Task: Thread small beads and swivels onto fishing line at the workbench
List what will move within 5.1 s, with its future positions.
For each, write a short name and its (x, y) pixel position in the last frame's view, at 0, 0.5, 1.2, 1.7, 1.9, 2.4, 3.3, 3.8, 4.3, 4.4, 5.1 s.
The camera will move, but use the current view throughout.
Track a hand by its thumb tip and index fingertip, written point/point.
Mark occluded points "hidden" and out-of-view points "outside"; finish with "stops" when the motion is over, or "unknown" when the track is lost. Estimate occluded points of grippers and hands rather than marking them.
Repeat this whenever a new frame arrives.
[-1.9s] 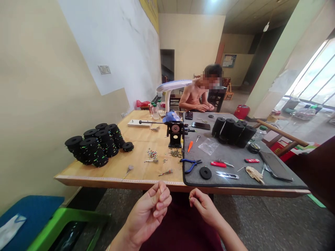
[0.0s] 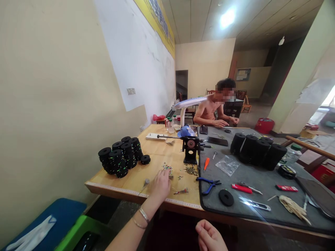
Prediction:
bundle of wire-loop beads with white stem: (171, 176) (167, 182) (184, 235) (186, 240) (186, 241) (182, 235) (186, 239) (185, 237) (185, 233) (185, 232) (180, 231)
left hand: (167, 179)/(172, 172) (168, 185)/(169, 183) (187, 226)/(183, 229) (192, 233)/(185, 237) (191, 234)/(185, 238) (190, 233)/(188, 240) (190, 228)/(186, 230) (188, 227)/(186, 230) (185, 226)/(185, 229) (185, 226)/(185, 229) (186, 228)/(187, 232)
right hand: (197, 223)/(197, 232) (198, 224)/(199, 231) (193, 228)/(196, 235) (189, 230)/(190, 237) (190, 232)/(189, 238) (190, 232)/(190, 239) (189, 234)/(193, 241) (188, 237)/(193, 244) (188, 236)/(193, 244) (187, 236)/(193, 243) (188, 231)/(193, 238)

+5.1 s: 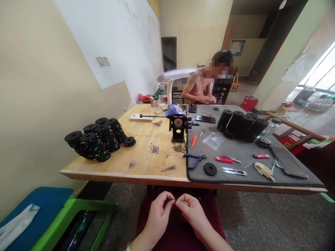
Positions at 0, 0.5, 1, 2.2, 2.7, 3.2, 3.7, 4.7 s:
bundle of wire-loop beads with white stem: (167, 203) (169, 205) (169, 206) (160, 199) (164, 207) (166, 201) (173, 205) (176, 211)
left hand: (173, 199)/(175, 202) (177, 202)/(177, 204) (179, 206)/(177, 207) (167, 191)/(167, 194) (177, 195)/(176, 201) (177, 199)/(176, 203) (177, 198)/(173, 197) (181, 203)/(176, 205)
right hand: (175, 201)/(180, 206) (179, 196)/(182, 201) (180, 195)/(185, 202) (183, 205)/(185, 206) (181, 204)/(183, 208) (175, 201)/(178, 206) (180, 195)/(183, 200) (177, 198)/(179, 203)

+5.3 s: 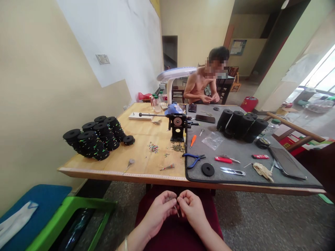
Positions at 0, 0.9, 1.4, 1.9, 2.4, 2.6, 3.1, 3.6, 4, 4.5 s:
bundle of wire-loop beads with white stem: (176, 208) (172, 208) (175, 208) (173, 207) (170, 206) (169, 206) (167, 199) (168, 199) (169, 200) (174, 207)
right hand: (176, 196)/(180, 201) (176, 196)/(180, 202) (176, 196)/(179, 202) (174, 198)/(179, 203) (174, 202)/(178, 207) (172, 204)/(177, 209) (171, 205)/(177, 209) (174, 200)/(178, 206) (176, 196)/(178, 200) (180, 192)/(183, 200)

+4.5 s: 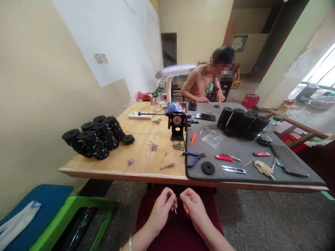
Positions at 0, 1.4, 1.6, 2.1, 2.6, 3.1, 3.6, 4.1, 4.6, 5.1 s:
bundle of wire-loop beads with white stem: (174, 206) (168, 201) (169, 203) (162, 202) (169, 192) (161, 183) (153, 171) (147, 162) stops
silver thread snips: (233, 169) (233, 169) (233, 169) (233, 169) (233, 169) (233, 169) (233, 169) (233, 169) (233, 171) (215, 192)
left hand: (177, 194)/(175, 200) (176, 199)/(177, 203) (176, 202)/(176, 206) (175, 196)/(171, 199) (181, 194)/(177, 198) (168, 182)/(166, 185) (152, 165)/(156, 159) (186, 191)/(184, 195) (185, 194)/(180, 199) (183, 199)/(181, 204)
right hand: (180, 191)/(184, 198) (176, 198)/(180, 203) (178, 204)/(181, 207) (185, 198)/(186, 202) (188, 197)/(184, 193) (177, 191)/(182, 197) (184, 187)/(186, 192) (182, 192)/(183, 198) (237, 176)/(231, 172) (216, 193)/(216, 194)

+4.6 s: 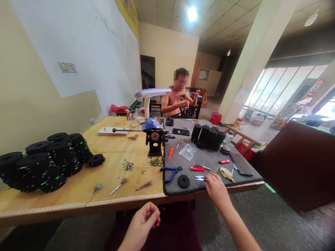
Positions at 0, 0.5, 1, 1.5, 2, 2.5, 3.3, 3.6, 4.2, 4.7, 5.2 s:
silver thread snips: (204, 178) (191, 202) (168, 216) (185, 197) (201, 176) (206, 178) stops
thin fishing line with beads: (162, 210) (163, 217) (161, 217) (168, 224) (164, 224) (145, 215) hidden hidden hidden hidden hidden
left hand: (162, 210)/(157, 217) (160, 216)/(158, 223) (161, 220)/(159, 226) (161, 220)/(162, 217) (159, 212)/(160, 204) (139, 206)/(138, 197) (116, 226)/(120, 226) (127, 222)/(132, 204) (126, 216)/(126, 198) (125, 216)/(123, 198) (120, 217)/(120, 198)
right hand: (207, 182)/(202, 180) (191, 202)/(191, 203) (167, 219)/(171, 223) (183, 197)/(184, 199) (194, 180)/(195, 177) (146, 215)/(147, 219) (136, 196)/(138, 201) (136, 195)/(137, 200) (136, 194)/(136, 199) (135, 194)/(135, 198) (133, 194)/(132, 198)

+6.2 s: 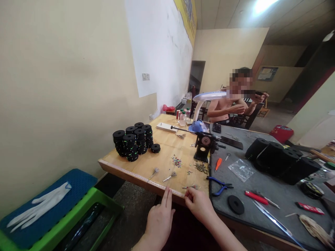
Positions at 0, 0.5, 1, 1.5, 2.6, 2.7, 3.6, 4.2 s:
thin fishing line with beads: hidden hidden hidden (194, 199) (204, 217) (205, 216) hidden hidden
left hand: (168, 208)/(171, 191) (169, 207)/(172, 191) (169, 207)/(172, 191) (191, 212)/(195, 203) (205, 216)/(201, 223) (203, 217)/(200, 223) (212, 227)/(208, 222) (209, 227)/(207, 219)
right hand: (189, 198)/(185, 200) (198, 202)/(194, 203) (198, 202)/(195, 203) (196, 207)/(193, 208) (209, 217)/(207, 220) (209, 213)/(209, 219) (209, 238)/(203, 229) (203, 224)/(202, 232)

